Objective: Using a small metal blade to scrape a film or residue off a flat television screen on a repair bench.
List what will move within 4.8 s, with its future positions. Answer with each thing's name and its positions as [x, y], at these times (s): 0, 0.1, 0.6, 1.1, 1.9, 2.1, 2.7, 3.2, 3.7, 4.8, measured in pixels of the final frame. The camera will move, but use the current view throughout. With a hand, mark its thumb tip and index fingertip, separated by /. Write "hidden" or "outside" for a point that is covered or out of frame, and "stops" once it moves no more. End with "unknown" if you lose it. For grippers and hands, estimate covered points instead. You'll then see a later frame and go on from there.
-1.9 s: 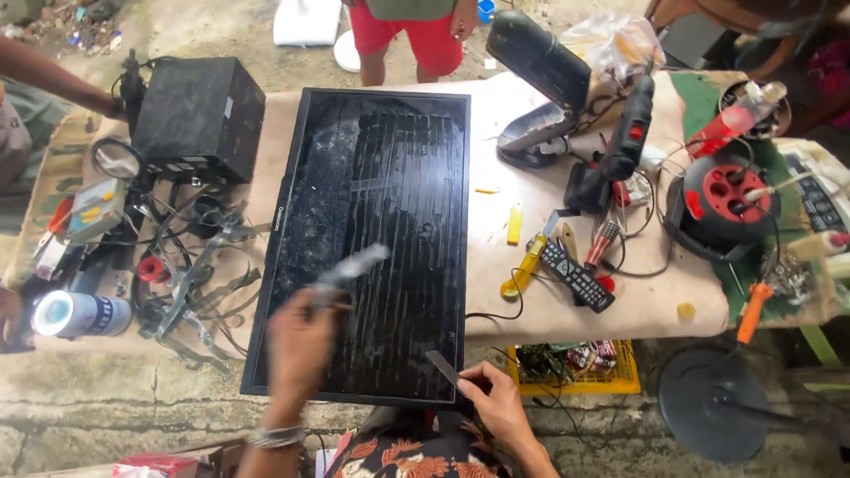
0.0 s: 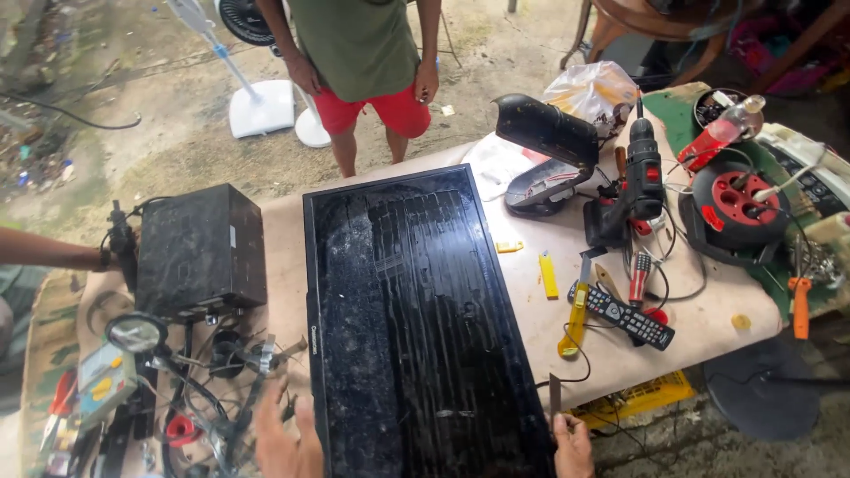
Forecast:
black flat-screen television: [414, 325] [414, 327] [427, 330] [440, 325] [434, 314] stops
small metal blade: [555, 396] [549, 391] [576, 385] [590, 376] [366, 247] [363, 224] [364, 217] [370, 227] [374, 246] [397, 318]
gray film strip: hidden hidden hidden hidden hidden hidden hidden hidden [376, 255] [398, 325]
left hand: [300, 406]/[288, 390] [307, 414]/[296, 418] [354, 441]/[335, 452] [367, 418]/[362, 426] [356, 245]/[356, 243] [359, 225]/[357, 222] [354, 219]/[354, 219] [360, 228]/[360, 230] [367, 247]/[364, 245] [387, 321]/[388, 322]
right hand: [558, 415]/[555, 421] [556, 412]/[553, 417] [584, 401]/[585, 408] [590, 388]/[593, 388] [375, 248]/[373, 243] [368, 222]/[369, 216] [375, 214]/[371, 215] [379, 222]/[376, 225] [385, 241]/[380, 244] [406, 319]/[400, 320]

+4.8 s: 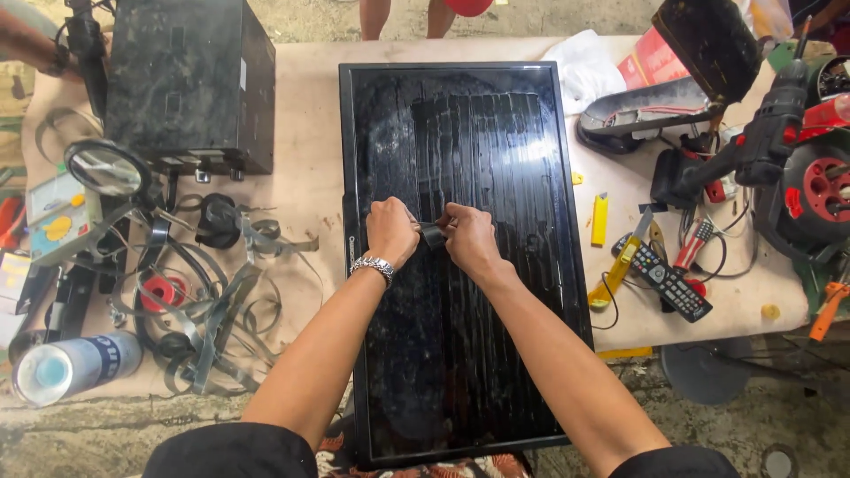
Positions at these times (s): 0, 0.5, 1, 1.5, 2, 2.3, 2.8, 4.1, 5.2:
small metal blade: [430, 227] [436, 265] [440, 331] [438, 366] [438, 420] [440, 442] [438, 459] [511, 373] [400, 311]
gray film strip: [430, 235] [433, 275] [439, 342] [435, 376] [432, 429] [436, 450] [430, 470] hidden [207, 420]
left hand: [416, 227]/[416, 229] [427, 255]/[419, 258] [426, 328]/[423, 327] [424, 368]/[419, 368] [421, 410]/[416, 410] [421, 434]/[414, 432] [415, 457]/[438, 440] [351, 429]/[357, 398] [388, 312]/[394, 296]
right hand: [444, 232]/[438, 231] [448, 266]/[442, 266] [456, 342]/[446, 341] [462, 387]/[447, 385] [459, 428]/[447, 430] [457, 448]/[448, 450] [457, 467]/[454, 470] [522, 396]/[522, 394] [419, 325]/[412, 316]

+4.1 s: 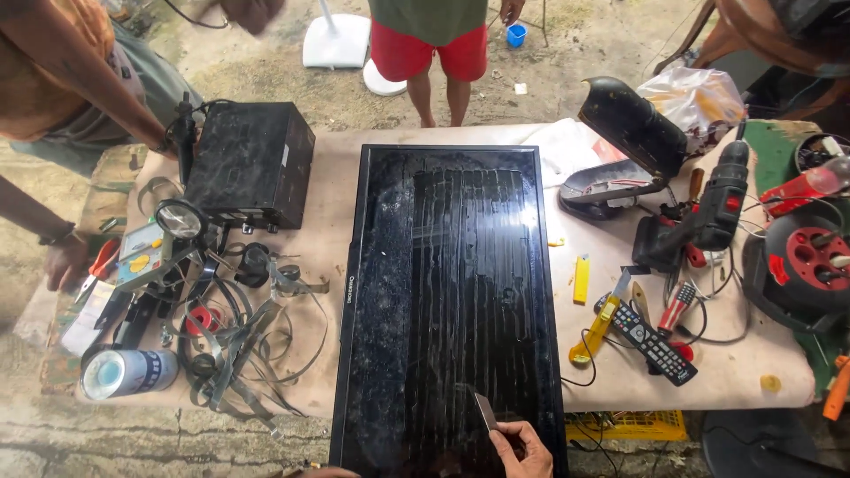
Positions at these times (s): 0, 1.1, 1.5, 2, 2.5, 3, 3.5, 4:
small metal blade: [485, 410] [371, 329] [376, 234] [407, 168] [414, 174] [411, 198] [409, 229] [409, 265]
gray film strip: hidden hidden hidden hidden hidden [411, 191] [411, 214] [408, 271]
left hand: [341, 458]/[351, 429] [361, 329]/[367, 316] [369, 227]/[369, 227] [400, 167]/[399, 166] [403, 177]/[405, 176] [401, 201]/[403, 199] [400, 235]/[395, 234] [402, 264]/[394, 265]
right hand: [492, 433]/[493, 432] [384, 342]/[380, 334] [388, 239]/[379, 233] [414, 168]/[413, 161] [420, 173]/[415, 171] [421, 198]/[417, 197] [418, 230]/[413, 230] [418, 263]/[411, 263]

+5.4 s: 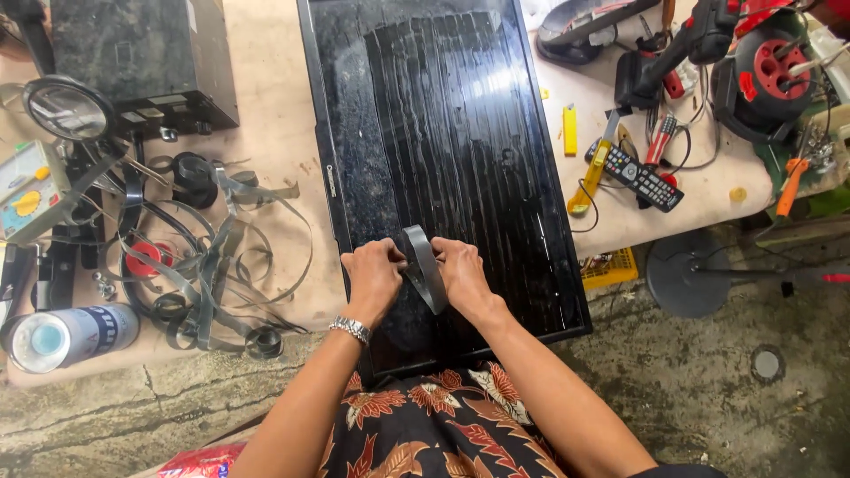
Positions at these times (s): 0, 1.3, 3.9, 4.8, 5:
small metal blade: [417, 260] [429, 349] [558, 253] [571, 191] [584, 188]
gray film strip: [424, 266] [402, 334] hidden hidden hidden
left hand: [398, 262]/[402, 264] [414, 352]/[416, 353] [343, 275]/[331, 265] [391, 220]/[353, 189] [432, 161]/[400, 114]
right hand: [434, 262]/[429, 270] [450, 351]/[440, 352] [565, 267]/[565, 267] [571, 203]/[567, 211] [585, 202]/[583, 208]

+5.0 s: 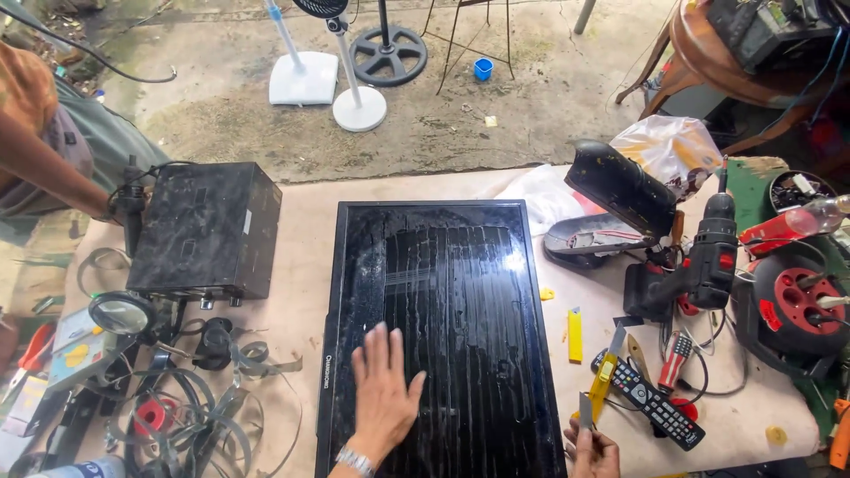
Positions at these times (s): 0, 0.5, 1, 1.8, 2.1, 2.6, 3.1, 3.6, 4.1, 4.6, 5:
small metal blade: [586, 410] [398, 277] [384, 227] [382, 231] [383, 225] [387, 228] [386, 241] [385, 270] [385, 311] [382, 346] [381, 360]
gray film strip: hidden hidden hidden hidden hidden hidden hidden [381, 272] [380, 319] [378, 361] [379, 375]
left hand: [421, 370]/[394, 330] [394, 276]/[397, 274] [379, 220]/[379, 220] [374, 232]/[377, 229] [370, 233]/[376, 226] [369, 224]/[377, 225] [371, 236]/[375, 239] [374, 264]/[375, 269] [373, 303]/[374, 310] [373, 338]/[372, 341] [369, 357]/[368, 361]
right hand: [586, 428]/[584, 433] [404, 278]/[402, 274] [387, 224]/[388, 218] [388, 231]/[389, 229] [391, 225]/[391, 226] [392, 230]/[392, 228] [391, 243]/[391, 240] [388, 270]/[387, 268] [387, 312]/[385, 311] [384, 348]/[381, 347] [384, 365]/[382, 366]

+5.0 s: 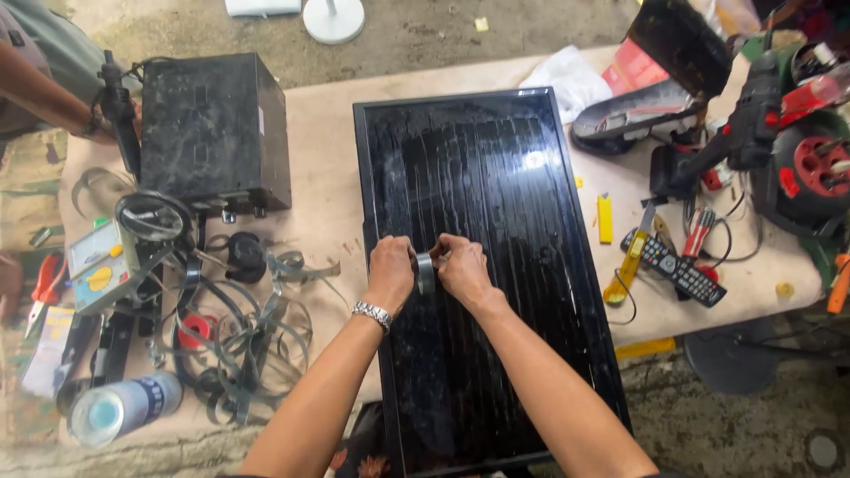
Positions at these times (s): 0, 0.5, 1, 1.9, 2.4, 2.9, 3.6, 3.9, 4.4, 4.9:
small metal blade: [425, 258] [429, 280] [438, 334] [445, 393] [446, 432] [448, 449] [503, 452] [496, 428] [449, 432] [451, 403]
gray film strip: [425, 272] [432, 294] [450, 354] [463, 416] [481, 435] [483, 417] [484, 462] outside outside [214, 337]
left hand: [409, 259]/[410, 262] [407, 285]/[413, 285] [414, 338]/[420, 339] [423, 389]/[427, 396] [424, 437]/[431, 441] [423, 450]/[433, 451] [442, 463]/[445, 461] outside outside [236, 369]/[225, 356]
right hand: [434, 259]/[431, 260] [444, 285]/[437, 288] [448, 344]/[446, 351] [450, 409]/[458, 415] [459, 441]/[456, 441] [459, 457]/[458, 458] [519, 458]/[516, 458] [505, 451]/[510, 444] [468, 464]/[473, 455] [467, 431]/[471, 413]

